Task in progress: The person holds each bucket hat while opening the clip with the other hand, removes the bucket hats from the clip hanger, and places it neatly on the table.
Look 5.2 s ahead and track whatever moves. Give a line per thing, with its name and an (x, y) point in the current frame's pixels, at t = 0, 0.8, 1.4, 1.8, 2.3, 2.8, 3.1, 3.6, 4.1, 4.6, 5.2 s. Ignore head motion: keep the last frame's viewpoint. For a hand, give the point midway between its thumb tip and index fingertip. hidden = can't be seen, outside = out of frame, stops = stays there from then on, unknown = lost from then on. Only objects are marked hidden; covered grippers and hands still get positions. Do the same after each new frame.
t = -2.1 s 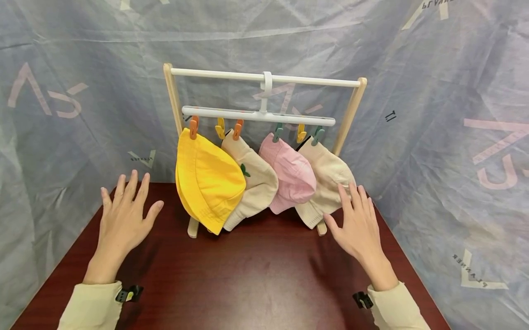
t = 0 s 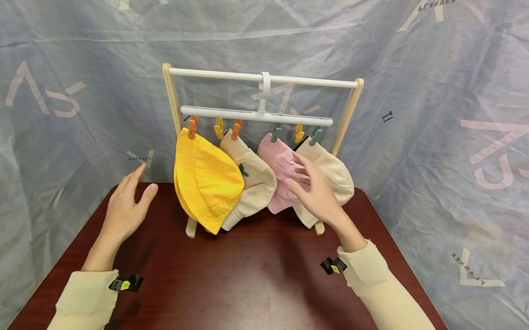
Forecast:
left hand: (151, 176) (152, 167) (159, 162) (164, 159) (168, 156) (171, 152) (171, 149) (174, 146) stops
right hand: (290, 166) (263, 157) (250, 151) (236, 147) (225, 147) (212, 143) (204, 142) (200, 140) (199, 138) (198, 136) (193, 131)

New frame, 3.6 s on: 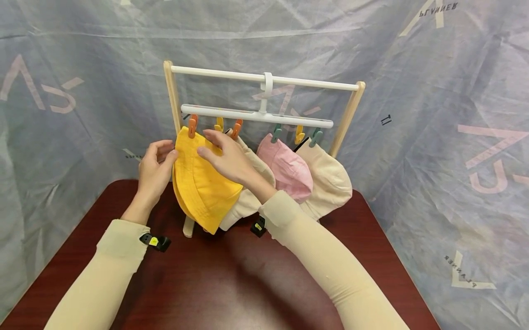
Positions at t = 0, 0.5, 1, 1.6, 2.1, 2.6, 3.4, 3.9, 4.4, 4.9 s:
right hand: (200, 139) (199, 137) (198, 135) (194, 130) (191, 124) stops

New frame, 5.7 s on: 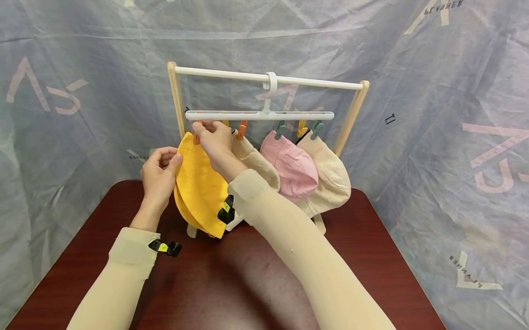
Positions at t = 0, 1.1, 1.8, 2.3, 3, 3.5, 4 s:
yellow bucket hat: (205, 185) (203, 187) (200, 188) (200, 190) (198, 191) stops
left hand: (179, 152) (175, 154) (172, 156) (168, 159) (164, 160) (163, 162) (163, 165)
right hand: (195, 123) (194, 124) (195, 124) (195, 124) (194, 124) (196, 127) (205, 136)

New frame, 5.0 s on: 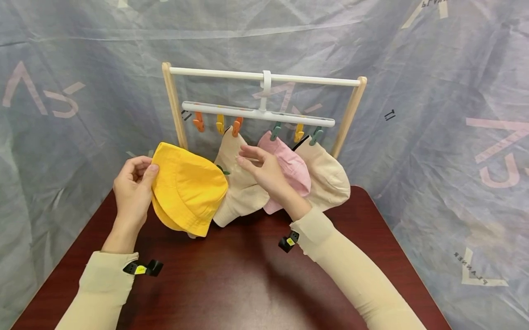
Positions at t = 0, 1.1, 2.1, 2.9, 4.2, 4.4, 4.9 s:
yellow bucket hat: (186, 189) (180, 188) (181, 190) (179, 194) (165, 206) (160, 211) (153, 220)
left hand: (155, 163) (144, 165) (143, 167) (139, 169) (113, 193) (107, 199) (97, 214)
right hand: (240, 154) (236, 189) (224, 202) (218, 208) (211, 207) (207, 209) (199, 212)

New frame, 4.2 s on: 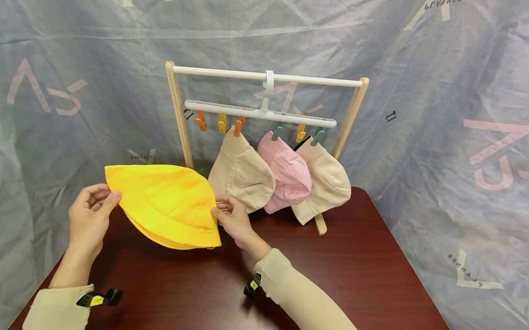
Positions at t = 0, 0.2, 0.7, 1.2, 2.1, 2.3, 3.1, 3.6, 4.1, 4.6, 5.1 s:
yellow bucket hat: (166, 204) (163, 209) (159, 216) (160, 223) (146, 234) (141, 237) (138, 240) (135, 244) (133, 245) (145, 249) (145, 249)
left hand: (115, 191) (109, 197) (99, 212) (94, 225) (89, 240) (85, 244) (80, 254) (79, 260) (75, 257) (67, 253) (64, 250)
right hand: (212, 206) (208, 208) (200, 211) (193, 214) (184, 223) (180, 226) (174, 237) (174, 239) (173, 242) (175, 243) (183, 238)

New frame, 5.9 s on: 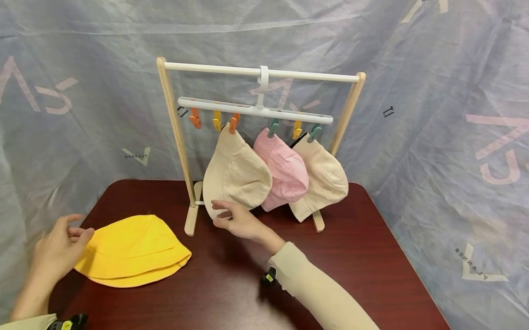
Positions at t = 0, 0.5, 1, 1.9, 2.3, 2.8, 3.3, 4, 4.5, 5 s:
left hand: (85, 222) (111, 208) (134, 200) (169, 180) (182, 170) (196, 156) (207, 148) (216, 137) stops
right hand: (213, 212) (231, 195) (243, 185) (260, 167) (262, 159) (262, 151) (258, 144) (253, 138) (252, 138) (251, 135)

